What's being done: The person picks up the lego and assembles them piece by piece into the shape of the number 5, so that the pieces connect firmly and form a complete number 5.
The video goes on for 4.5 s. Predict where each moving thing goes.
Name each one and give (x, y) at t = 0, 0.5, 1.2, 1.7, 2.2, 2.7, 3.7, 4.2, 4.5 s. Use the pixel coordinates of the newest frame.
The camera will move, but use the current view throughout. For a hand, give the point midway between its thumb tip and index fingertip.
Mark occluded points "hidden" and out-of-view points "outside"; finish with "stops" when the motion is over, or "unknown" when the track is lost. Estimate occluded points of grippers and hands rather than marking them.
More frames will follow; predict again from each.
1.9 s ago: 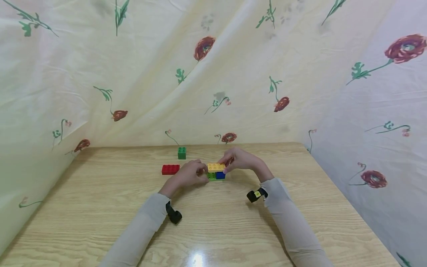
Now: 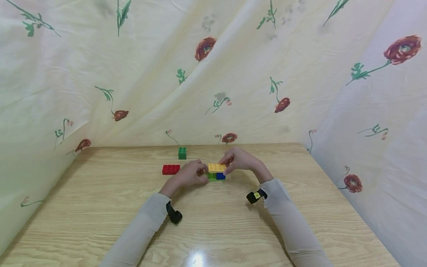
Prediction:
left hand: (215, 178) (215, 179) (215, 179) (215, 179) (215, 179) (215, 178) (196, 152) (186, 151) (187, 153)

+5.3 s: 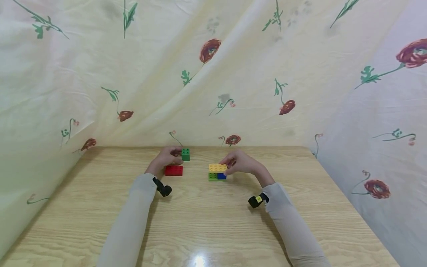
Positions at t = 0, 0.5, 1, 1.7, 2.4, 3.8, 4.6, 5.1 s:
dark green square lego brick: (185, 154) (186, 155) (185, 155) (183, 153) (191, 147) (214, 159) (214, 162) (214, 163)
left hand: (190, 156) (191, 157) (190, 157) (189, 155) (196, 150) (219, 163) stops

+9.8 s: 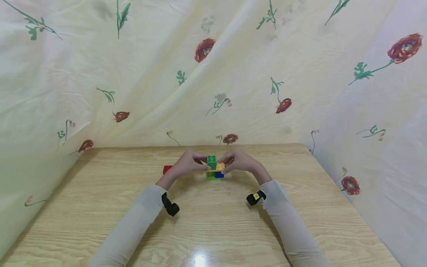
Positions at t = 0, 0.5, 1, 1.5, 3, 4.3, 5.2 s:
long red lego brick: (167, 169) (167, 169) (167, 169) (167, 169) (171, 171) (180, 155) (210, 147)
left hand: (218, 164) (215, 160) (189, 156) (172, 166) (174, 170) (182, 158) (211, 150)

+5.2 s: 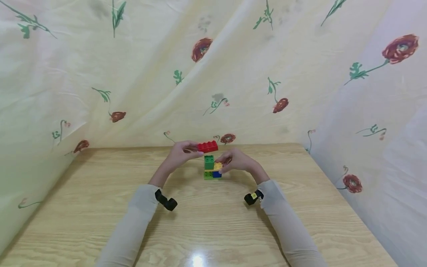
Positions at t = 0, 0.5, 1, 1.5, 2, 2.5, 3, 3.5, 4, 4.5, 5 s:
long red lego brick: (207, 147) (213, 149) (215, 152) (215, 154) stops
left hand: (209, 150) (215, 153) (216, 155) (217, 157) stops

